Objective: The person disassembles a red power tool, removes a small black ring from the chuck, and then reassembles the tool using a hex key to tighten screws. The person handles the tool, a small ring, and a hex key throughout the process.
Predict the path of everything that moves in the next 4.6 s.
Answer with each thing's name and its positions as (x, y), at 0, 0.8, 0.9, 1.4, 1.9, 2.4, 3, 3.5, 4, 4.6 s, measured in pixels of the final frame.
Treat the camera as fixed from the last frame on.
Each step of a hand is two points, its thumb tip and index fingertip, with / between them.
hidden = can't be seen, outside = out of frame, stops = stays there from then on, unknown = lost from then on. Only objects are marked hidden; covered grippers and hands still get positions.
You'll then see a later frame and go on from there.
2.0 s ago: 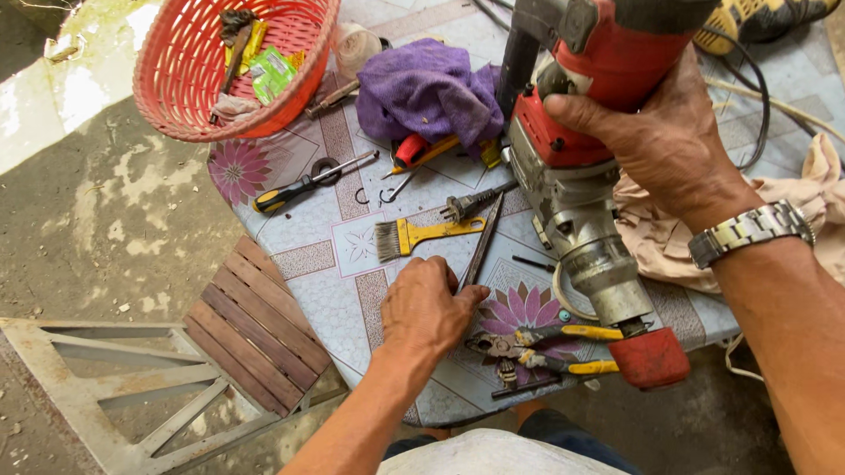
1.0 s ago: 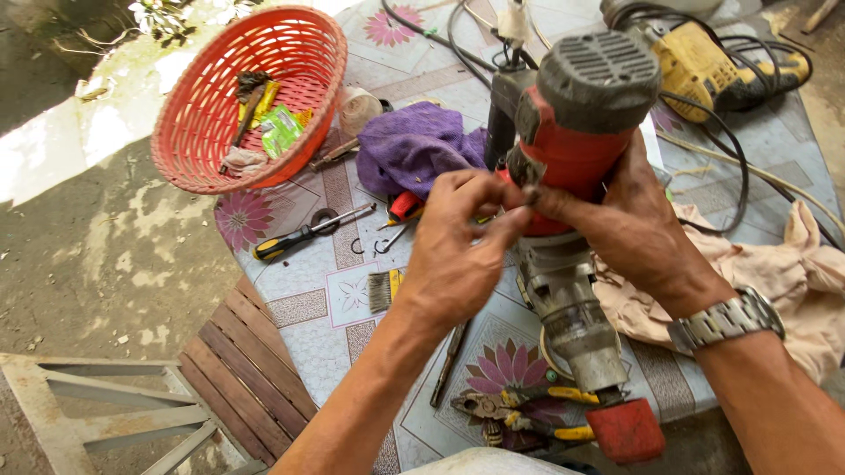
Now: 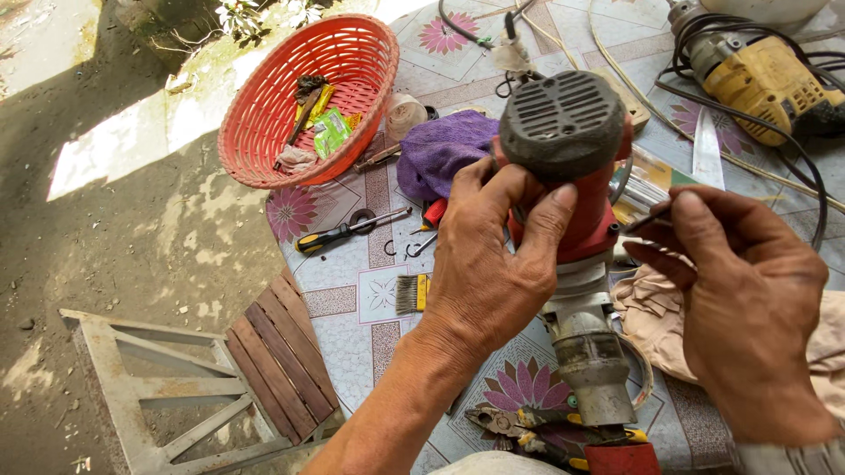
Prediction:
red rotary hammer drill: (574, 251) (574, 254) (577, 256) (567, 249) (514, 245) (502, 247) stops
left hand: (571, 196)/(548, 193) (604, 185)/(518, 180) (612, 180)/(508, 174) (592, 168)/(488, 146) (539, 176)/(469, 127) (533, 180)/(459, 128) (525, 188)/(456, 133) stops
right hand: (688, 199)/(672, 195) (609, 133)/(601, 128) (606, 130)/(599, 131) (601, 144)/(591, 139) (576, 189)/(574, 185) (574, 194)/(563, 186) (573, 206)/(565, 199) (572, 200)/(562, 196) stops

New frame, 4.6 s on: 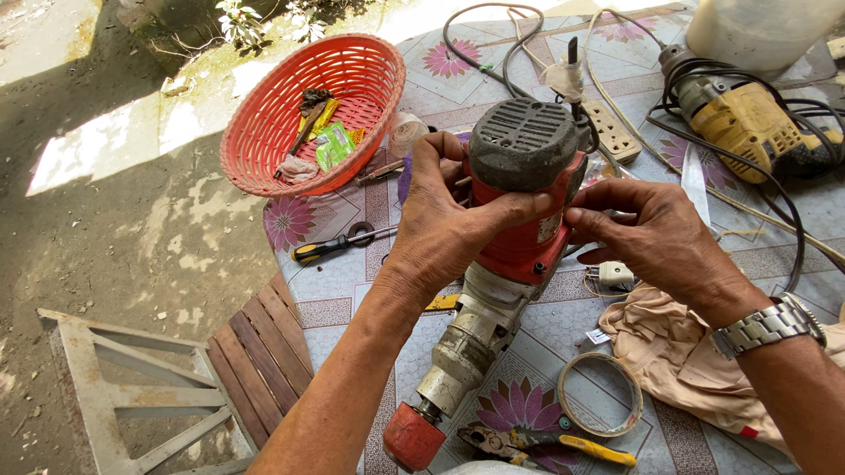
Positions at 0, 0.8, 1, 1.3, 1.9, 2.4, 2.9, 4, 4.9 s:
right hand: (577, 215)/(565, 211) (579, 216)/(567, 202) (580, 217)/(563, 209) (583, 213)/(566, 205) (590, 202)/(568, 194) (574, 218)/(565, 205) (580, 211)/(564, 207) (574, 220)/(577, 213) (573, 220)/(554, 208)

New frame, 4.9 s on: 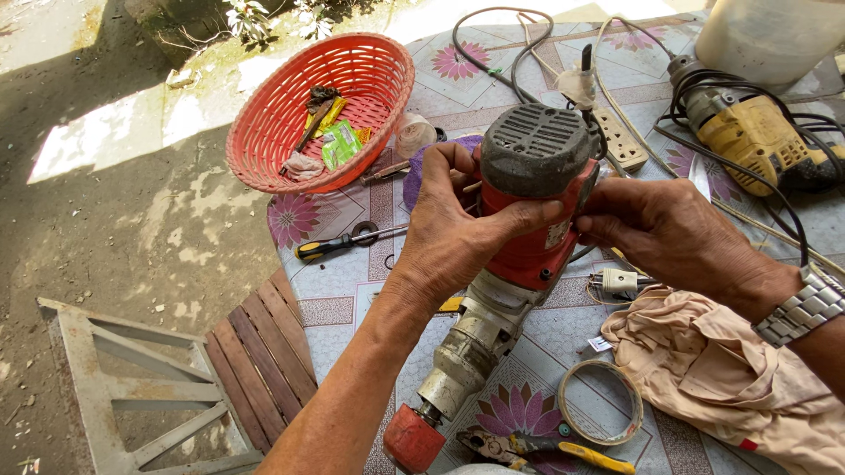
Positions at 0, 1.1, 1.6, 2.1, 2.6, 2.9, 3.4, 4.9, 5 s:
red rotary hammer drill: (511, 272) (515, 271) (516, 270) (513, 270) (511, 267) (517, 262) (514, 260) (543, 192) (541, 188)
left hand: (548, 213)/(480, 166) (551, 215)/(483, 168) (553, 212)/(484, 166) (549, 211)/(481, 165) (543, 223)/(484, 159) (419, 252)/(424, 263) (425, 370)/(418, 391) (368, 267)/(387, 208) (415, 252)/(396, 183)
right hand: (580, 226)/(561, 213) (575, 231)/(562, 217) (576, 228)/(569, 222) (577, 226)/(560, 212) (580, 228)/(566, 216) (577, 222)/(564, 212) (577, 228)/(571, 202) (564, 121)/(559, 154) (574, 119)/(567, 143)

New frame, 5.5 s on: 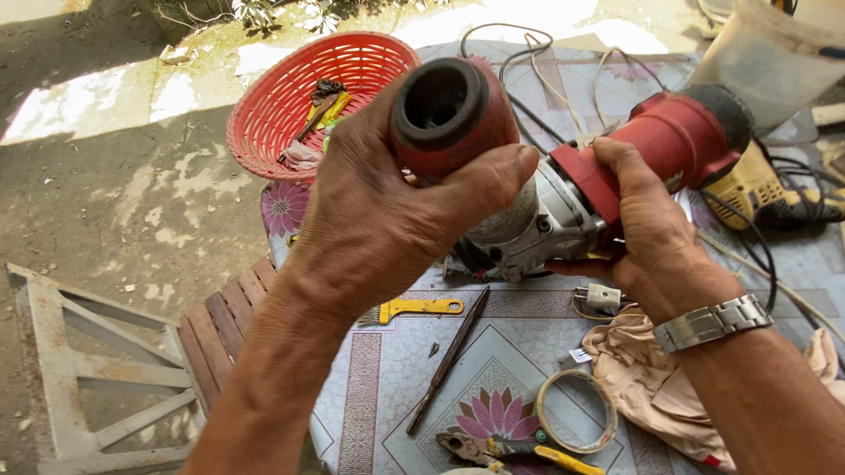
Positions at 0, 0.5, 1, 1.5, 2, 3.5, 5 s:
red rotary hammer drill: (574, 198) (577, 182) (579, 173) (549, 142) (561, 87) (570, 106) (581, 108)
small black ring: (438, 100) (438, 100) (438, 100) (438, 100) (438, 100) (456, 39) (469, 54)
left hand: (526, 172)/(501, 144) (523, 150)/(500, 119) (546, 115)/(510, 94) (539, 121)/(503, 75) (362, 259)/(355, 226) (471, 60)/outside (482, 79)/(455, 11)
right hand: (603, 147)/(585, 169) (599, 132)/(587, 155) (611, 134)/(585, 168) (365, 98)/(428, 51) (398, 85)/(448, 44) (428, 129)/(483, 69) (426, 128)/(484, 75)

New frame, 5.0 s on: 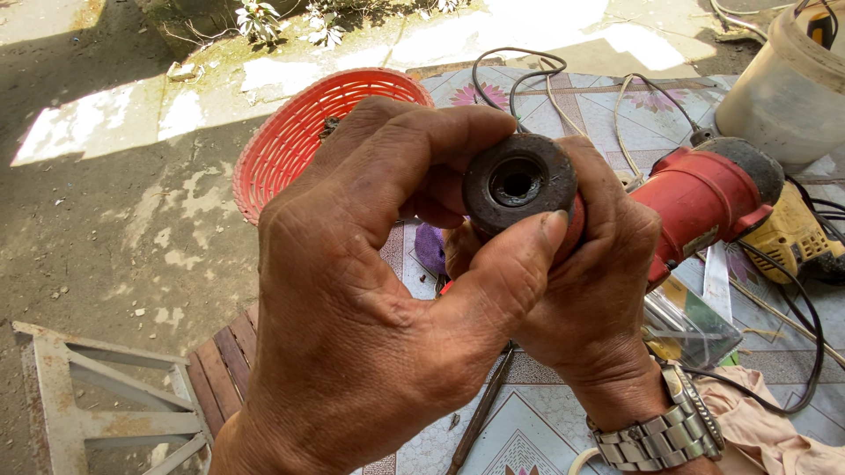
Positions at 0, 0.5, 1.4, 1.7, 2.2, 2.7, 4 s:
small black ring: (518, 183) (497, 154) (410, 132) (408, 136) (409, 136) (410, 137) (421, 130)
left hand: (538, 226)/(505, 137) (495, 178)/(486, 124) (349, 126)/(414, 128) (347, 125)/(413, 131) (344, 123)/(406, 131) (344, 124)/(409, 132) (350, 116)/(415, 127)

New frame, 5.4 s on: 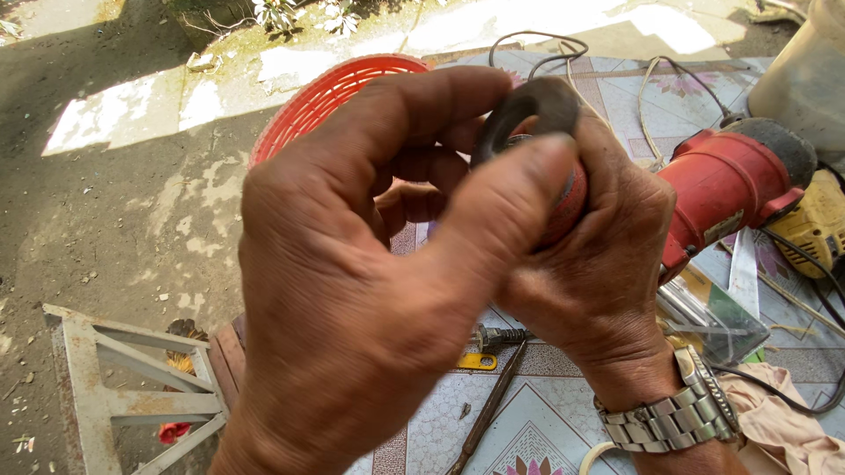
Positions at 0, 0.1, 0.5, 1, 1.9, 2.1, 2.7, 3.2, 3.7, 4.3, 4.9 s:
red rotary hammer drill: (660, 205) (665, 207) (658, 205) (665, 215) (675, 243) (674, 244) (675, 248) (668, 243) (655, 243) (616, 233) (540, 253)
small black ring: hidden hidden hidden hidden hidden hidden hidden hidden (341, 323) (422, 354) (423, 361)
left hand: (535, 174)/(516, 112) (568, 190)/(524, 98) (537, 184)/(500, 95) (438, 173)/(403, 123) (418, 247)/(354, 174) (422, 261)/(357, 188) (424, 269)/(367, 196) (411, 266)/(350, 203) (417, 272)/(391, 233) (442, 346)/(427, 323) (298, 273)/(342, 273)
right hand: (457, 213)/(518, 140) (454, 217)/(515, 142) (460, 207)/(517, 148) (462, 192)/(518, 130) (453, 209)/(517, 149) (453, 215)/(516, 151) (455, 216)/(509, 155) (453, 213)/(501, 152) (447, 250)/(476, 165) (433, 221)/(453, 157) (379, 287)/(394, 259)

